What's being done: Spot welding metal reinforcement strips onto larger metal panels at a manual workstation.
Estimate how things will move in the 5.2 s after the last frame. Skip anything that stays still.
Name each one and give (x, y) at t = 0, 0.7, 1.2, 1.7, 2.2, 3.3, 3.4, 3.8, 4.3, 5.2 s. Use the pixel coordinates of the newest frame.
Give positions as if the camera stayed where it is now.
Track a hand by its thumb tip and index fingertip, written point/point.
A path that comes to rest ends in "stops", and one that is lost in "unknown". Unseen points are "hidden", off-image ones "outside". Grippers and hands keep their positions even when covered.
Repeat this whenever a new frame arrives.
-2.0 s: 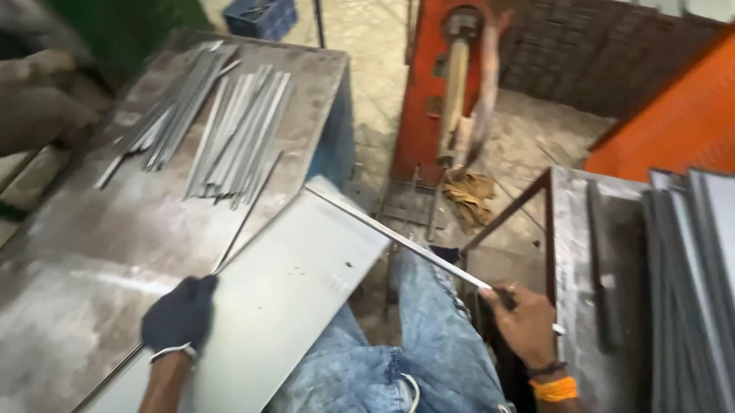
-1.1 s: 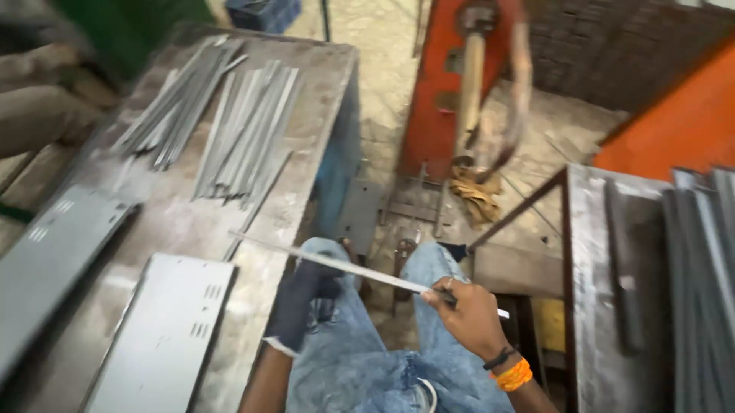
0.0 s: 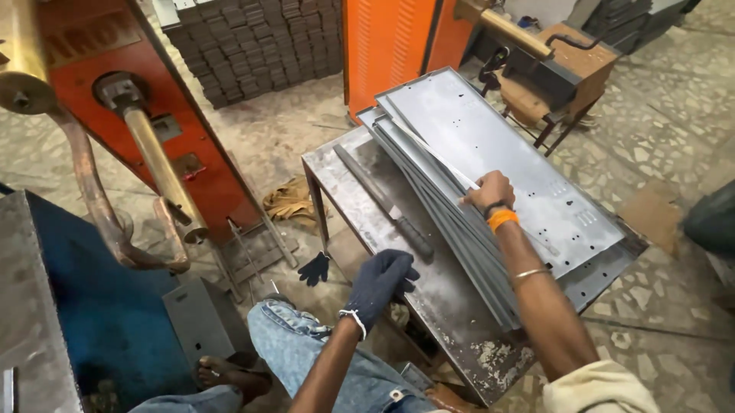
grey vented metal panel: (505, 166) (410, 264) (170, 333) outside outside (141, 280) (145, 280) (123, 285) (126, 286) (42, 332)
long metal guide bar: (471, 186) (430, 190) (298, 158) (309, 183) (144, 219) (156, 183) (161, 183) (152, 184) (159, 188) (166, 183)
thin metal reinforcement strip: outside outside outside outside outside outside outside outside outside (46, 277)
left hand: (406, 257)/(411, 261) (389, 272)/(385, 259) (201, 344)/(206, 311) (46, 372)/(52, 369) outside outside outside outside outside (20, 305)/(17, 303)
right hand: (465, 196)/(480, 188) (442, 211)/(455, 203) (316, 217)/(313, 213) (321, 191)/(324, 178) (164, 212)/(178, 186) (200, 180)/(215, 175) (201, 180)/(218, 176) (191, 182)/(206, 177) (193, 187)/(208, 179) (155, 186)/(161, 181)

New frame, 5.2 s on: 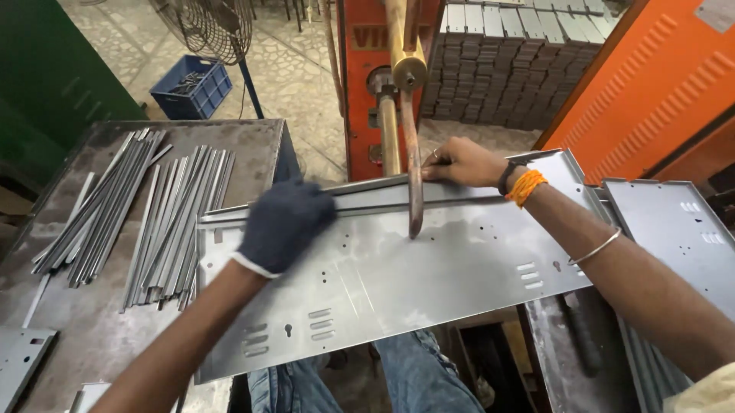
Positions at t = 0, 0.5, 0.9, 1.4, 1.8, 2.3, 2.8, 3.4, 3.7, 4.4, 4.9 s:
grey vented metal panel: (408, 264) (413, 256) (406, 251) (408, 247) (408, 246) (408, 250) (407, 249) (404, 255) (404, 300) (444, 311) (497, 315)
long metal guide bar: (431, 174) (416, 175) (410, 175) (405, 174) (408, 172) (412, 173) (410, 172) (410, 176) (418, 210) (452, 221) (503, 226)
thin metal reinforcement strip: (362, 209) (390, 189) (401, 183) (401, 183) (402, 181) (404, 180) (402, 179) (408, 182) (411, 215) (445, 227) (496, 231)
left hand: (325, 216)/(324, 213) (318, 180)/(303, 169) (254, 195)/(246, 187) (255, 193)/(259, 178) (255, 189)/(261, 171) (261, 190)/(265, 179) (260, 192)/(266, 178) (261, 201)/(264, 191) (254, 240)/(262, 222) (286, 245)/(293, 225) (337, 235)/(346, 222)
right hand: (425, 174)/(424, 171) (433, 180)/(427, 172) (438, 179)/(430, 169) (439, 176)/(432, 171) (447, 176)/(434, 169) (440, 176)/(431, 170) (441, 176)/(432, 171) (440, 176)/(445, 177) (445, 213)/(455, 211) (470, 225)/(487, 222) (520, 235)/(541, 235)

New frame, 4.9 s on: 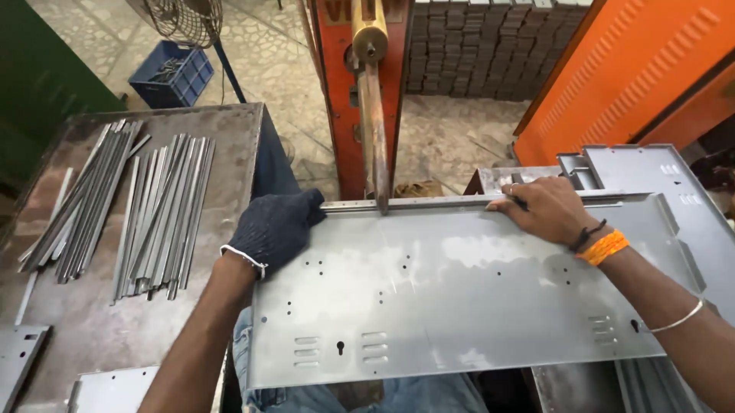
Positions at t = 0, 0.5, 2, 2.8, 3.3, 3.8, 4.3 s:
grey vented metal panel: (471, 289) (503, 284) (298, 317) (269, 346) (212, 350) (210, 324) (310, 401)
long metal guide bar: (473, 200) (487, 191) (321, 208) (277, 225) (218, 245) (219, 243) (311, 289)
thin metal reinforcement strip: (469, 205) (487, 198) (315, 214) (271, 231) (212, 251) (213, 249) (299, 297)
left hand: (305, 221)/(313, 207) (341, 190)/(337, 163) (329, 223)/(324, 198) (352, 225)/(330, 223) (284, 238)/(265, 236) (285, 239)/(262, 242) (342, 294)/(316, 299)
right hand: (492, 207)/(514, 206) (511, 198)/(542, 202) (409, 203)/(427, 205) (406, 212)/(415, 207) (411, 206)/(411, 203) (413, 203)/(408, 198) (444, 259)/(444, 241)

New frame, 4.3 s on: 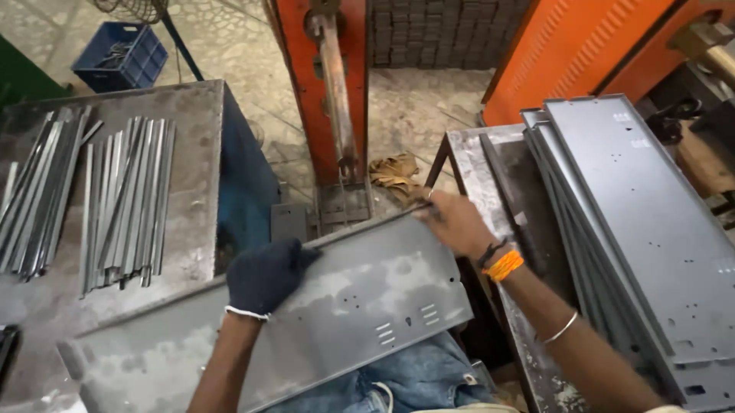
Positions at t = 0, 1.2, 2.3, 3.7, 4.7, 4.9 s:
grey vented metal panel: (281, 327) (259, 365) (120, 333) stops
long metal guide bar: (287, 252) (378, 246) (320, 262) (318, 160) (321, 150) (326, 181)
thin metal reinforcement strip: (276, 262) (259, 294) hidden hidden hidden hidden
flat file with black handle: (511, 206) (511, 206) (511, 206) (372, 235) (374, 231) (370, 249)
left hand: (319, 254)/(294, 262) (297, 281)/(278, 273) (324, 250)/(339, 249) (336, 133)/(340, 145) (336, 122)/(346, 138) (337, 144)/(348, 153)
right hand: (416, 215)/(415, 198) (404, 246)/(406, 234) (392, 285)/(395, 300) (368, 252)/(352, 257) (376, 234)/(358, 247) (376, 272)/(360, 285)

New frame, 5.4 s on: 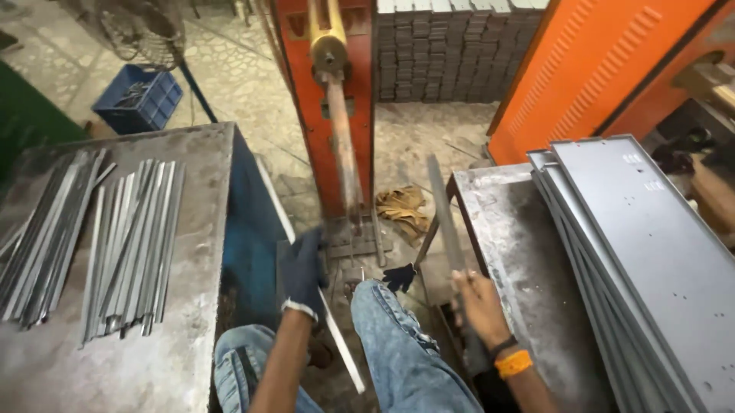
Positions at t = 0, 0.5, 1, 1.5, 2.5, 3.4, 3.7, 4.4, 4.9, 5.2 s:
grey vented metal panel: (655, 258) (655, 258) (655, 258) (684, 269) (552, 287) (346, 251) (357, 234) (351, 240) (374, 230) (385, 230)
long metal guide bar: (310, 275) (406, 312) (569, 252) (641, 286) (621, 228) (507, 161) (523, 141) (343, 162) (367, 154) (373, 153)
flat file with black handle: (455, 258) (491, 227) (513, 262) stops
left hand: (311, 230)/(322, 232) (395, 276)/(405, 277) (552, 265)/(541, 247) (529, 301)/(532, 299) (498, 288)/(501, 263) (248, 230)/(229, 198) (216, 226)/(199, 194) (207, 215)/(203, 189) (160, 168)/(163, 155) (147, 270)/(137, 264)
right hand: (455, 274)/(452, 285) (502, 261)/(506, 252) (571, 269)/(580, 266) (618, 286)/(651, 283) (619, 243)/(618, 240) (525, 165)/(535, 147) (562, 148)/(565, 141) (371, 158)/(374, 154) (385, 161)/(385, 152) (401, 160)/(401, 150)

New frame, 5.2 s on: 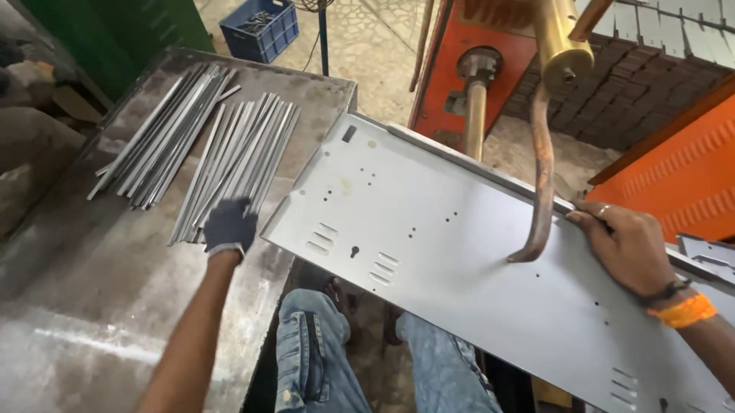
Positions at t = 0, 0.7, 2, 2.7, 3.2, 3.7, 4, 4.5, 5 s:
grey vented metal panel: (505, 275) (501, 266) (488, 274) (499, 276) (496, 273) (495, 275) (493, 279) (484, 343) (504, 350)
long metal guide bar: (540, 195) (534, 193) (500, 188) (532, 195) (520, 193) (529, 196) (530, 197) (525, 247) (544, 253)
thin metal reinforcement strip: (273, 166) (280, 190) (344, 237) (512, 198) (507, 196) (515, 200) (517, 202) (515, 249) (533, 256)
left hand: (257, 211)/(249, 200) (267, 266)/(259, 270) (185, 214)/(187, 206) (363, 166)/(360, 156) (353, 174)/(346, 163) (360, 178)/(370, 164) (354, 184)/(361, 173) (336, 231)/(348, 212) (359, 233)/(370, 212)
right hand: (576, 218)/(575, 205) (574, 216)/(576, 204) (542, 189)/(539, 184) (556, 209)/(551, 198) (554, 207)/(549, 196) (557, 207)/(550, 197) (556, 207)/(554, 202) (554, 263)/(555, 255) (566, 266)/(580, 266)

